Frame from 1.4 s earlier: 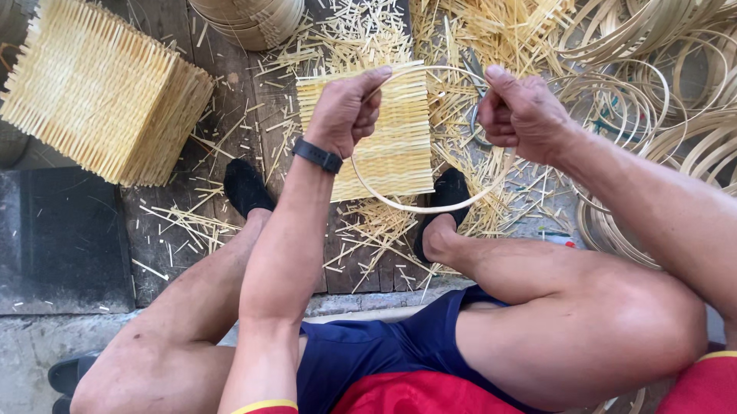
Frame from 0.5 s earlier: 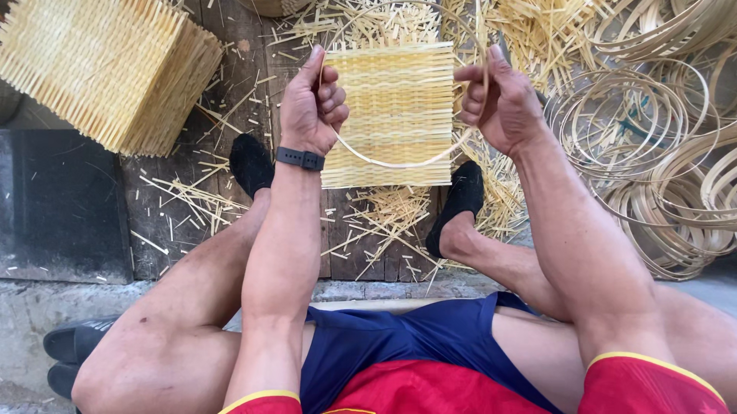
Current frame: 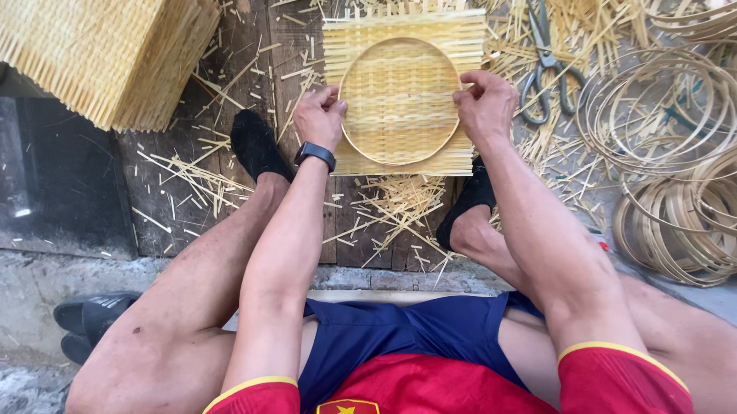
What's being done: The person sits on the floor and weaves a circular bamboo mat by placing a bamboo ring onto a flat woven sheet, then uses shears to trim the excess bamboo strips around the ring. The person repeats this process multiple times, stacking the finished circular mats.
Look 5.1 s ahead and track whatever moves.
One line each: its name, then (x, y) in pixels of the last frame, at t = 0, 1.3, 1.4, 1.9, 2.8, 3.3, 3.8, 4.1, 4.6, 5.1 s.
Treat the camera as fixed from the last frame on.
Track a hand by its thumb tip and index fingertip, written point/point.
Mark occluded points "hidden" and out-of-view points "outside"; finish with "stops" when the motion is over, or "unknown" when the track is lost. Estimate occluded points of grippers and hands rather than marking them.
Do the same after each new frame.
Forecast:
thin bamboo ring: (401, 101) (406, 106) (405, 107) (410, 95) (404, 114) (407, 108) (406, 108) (441, 55) hidden hidden
woven bamboo sheet: (402, 94) (402, 94) (402, 94) (414, 80) (404, 115) (407, 117) (405, 112) (433, 52) (397, 100) (397, 100)
round wooden mold: hidden hidden hidden hidden hidden hidden hidden (431, 72) (398, 98) (398, 98)
large metal shears: (546, 62) (546, 62) (546, 62) (546, 62) (546, 62) (546, 62) (546, 62) (546, 62) (527, 75) (535, 162)
left hand: (341, 103)/(335, 86) (349, 108)/(340, 102) (348, 111)/(339, 105) (402, 39)/(399, 33) (400, 42)/(386, 61) (361, 62)/(356, 87) (397, 61)/(378, 39) (417, 61)/(420, 43) (452, 139)/(433, 126) (515, 112)/(470, 76)
right hand: (461, 93)/(466, 77) (464, 101)/(472, 92) (464, 102)/(471, 92) (371, 165)/(371, 112) (423, 40)/(428, 65) (371, 45)/(400, 58) outside/(489, 9) (613, 80)/(622, 81) (523, 118)/(549, 95) (516, 171)/(529, 180)

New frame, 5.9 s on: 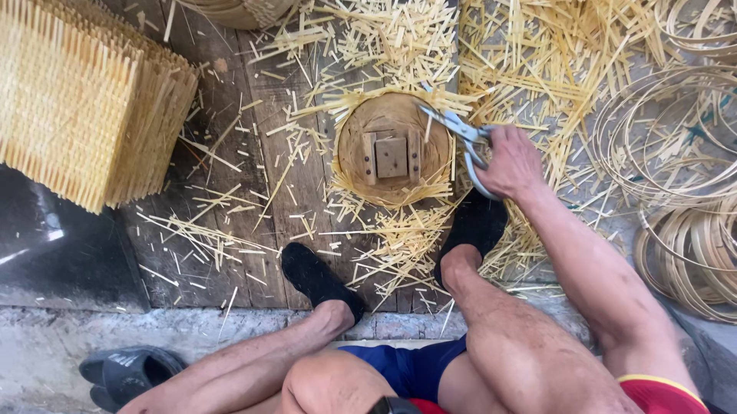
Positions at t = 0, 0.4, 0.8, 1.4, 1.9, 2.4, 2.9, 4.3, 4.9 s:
woven bamboo sheet: (393, 149) (393, 149) (397, 155) (408, 159) (397, 159) (396, 160) (390, 158) (395, 151) (402, 162)
round wooden mold: (393, 151) (393, 151) (397, 156) (409, 163) (398, 162) (402, 162) (392, 160) (396, 153) (402, 164)
large metal shears: (465, 133) (484, 152) (482, 143) (474, 130) (476, 128) (483, 130) (471, 127) (464, 116) (506, 132)
left hand: (449, 337)/(383, 240) (429, 162)/(342, 133) (423, 179)/(367, 125) (406, 208)/(414, 131) (417, 203)/(411, 133) (393, 185)/(426, 146) (424, 180)/(382, 137) (414, 189)/(383, 130) (406, 208)/(416, 145)
right hand: (467, 155)/(492, 141) (480, 169)/(501, 155) (501, 149)/(516, 149) (501, 142)/(522, 137) (500, 131)/(519, 131) (501, 135)/(520, 130) (485, 141)/(511, 124) (486, 132)/(509, 116) (502, 155)/(531, 128)

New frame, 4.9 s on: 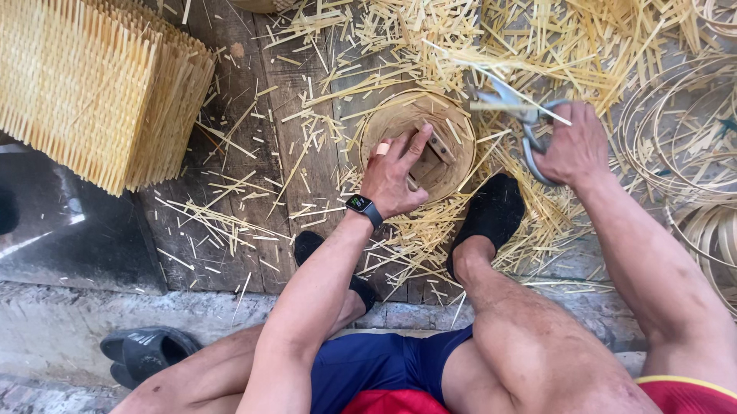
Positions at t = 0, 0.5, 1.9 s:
woven bamboo sheet: (417, 145) (417, 149) (423, 159)
round wooden mold: (417, 146) (417, 150) (422, 161)
large metal shears: (526, 115) (496, 130) (561, 86)
left hand: (419, 192)/(431, 125) (413, 194)/(432, 129) (436, 108)/(422, 106)
right hand: (521, 140)/(553, 112) (512, 147)/(535, 131) (470, 145)/(475, 149)

